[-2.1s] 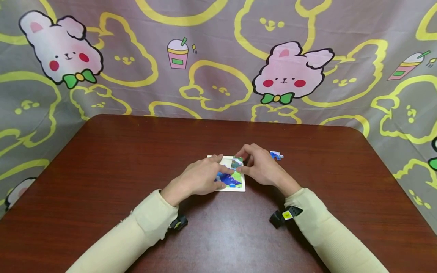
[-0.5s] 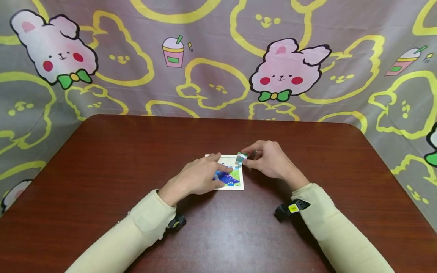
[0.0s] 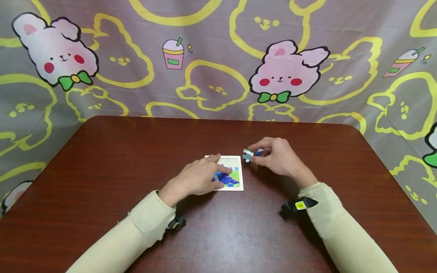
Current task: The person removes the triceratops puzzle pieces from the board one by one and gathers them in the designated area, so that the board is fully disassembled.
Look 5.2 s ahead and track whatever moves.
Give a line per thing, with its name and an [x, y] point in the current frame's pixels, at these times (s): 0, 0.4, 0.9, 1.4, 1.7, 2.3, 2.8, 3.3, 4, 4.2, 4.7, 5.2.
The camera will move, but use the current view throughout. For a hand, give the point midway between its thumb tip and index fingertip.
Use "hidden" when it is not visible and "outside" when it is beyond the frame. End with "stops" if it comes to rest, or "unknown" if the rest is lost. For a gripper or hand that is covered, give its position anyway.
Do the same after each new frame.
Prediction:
gray-green and white corner puzzle piece: [248, 155] [256, 151] [274, 148] [288, 153] [289, 156] stops
right hand: [250, 155] [259, 151] [277, 147] [291, 153] [292, 156] [291, 156] [289, 155] [290, 154] [272, 149] [257, 155] [231, 164] [215, 171]

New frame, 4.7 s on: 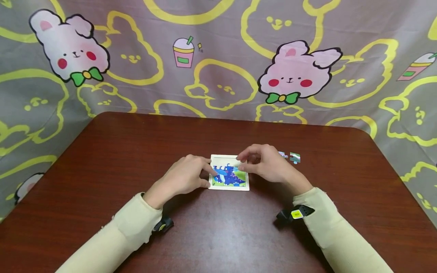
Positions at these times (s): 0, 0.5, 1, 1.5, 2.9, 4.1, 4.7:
right hand: [237, 164] [221, 170] stops

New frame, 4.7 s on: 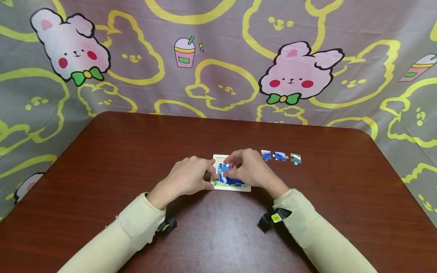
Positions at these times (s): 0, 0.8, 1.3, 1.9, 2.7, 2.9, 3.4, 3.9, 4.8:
light blue and white edge puzzle piece: [224, 168] [248, 161] [264, 165] [268, 167] [267, 167] [268, 167] [267, 167] [267, 166] hidden
right hand: [224, 170] [247, 162] [265, 166] [269, 168] [268, 168] [268, 168] [269, 168] [270, 167] [247, 166]

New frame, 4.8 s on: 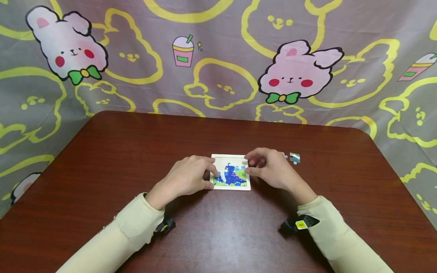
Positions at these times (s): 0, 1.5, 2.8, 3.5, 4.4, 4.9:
right hand: [246, 166] [228, 171] stops

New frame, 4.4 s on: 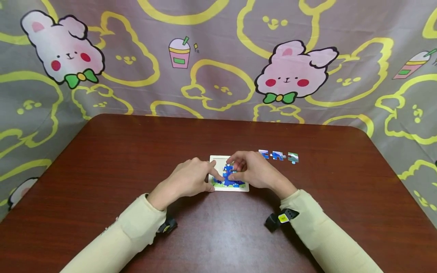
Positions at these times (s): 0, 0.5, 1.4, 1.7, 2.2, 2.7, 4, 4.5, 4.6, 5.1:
dark blue puzzle piece: [229, 170] [228, 170] [246, 162] [259, 164] [279, 167] [281, 169] hidden [282, 167] stops
left hand: [218, 186] [219, 186] [219, 186] [219, 186] [219, 186] [218, 186] [218, 186] [224, 187] stops
right hand: [228, 172] [228, 173] [248, 163] [262, 165] [282, 167] [282, 170] [240, 174] stops

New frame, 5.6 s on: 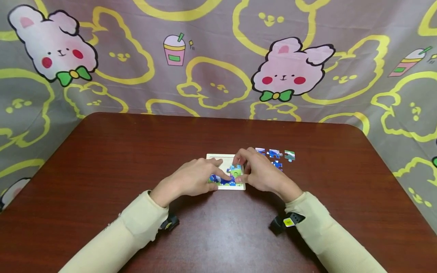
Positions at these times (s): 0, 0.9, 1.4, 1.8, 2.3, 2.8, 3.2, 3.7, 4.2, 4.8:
lime green and sky blue edge puzzle piece: [236, 171] [237, 172] [238, 171] [248, 168] [267, 164] [283, 164] [292, 164] stops
right hand: [234, 173] [235, 174] [234, 175] [244, 171] [265, 166] [283, 163] [294, 164] [295, 170] [293, 164] [261, 166]

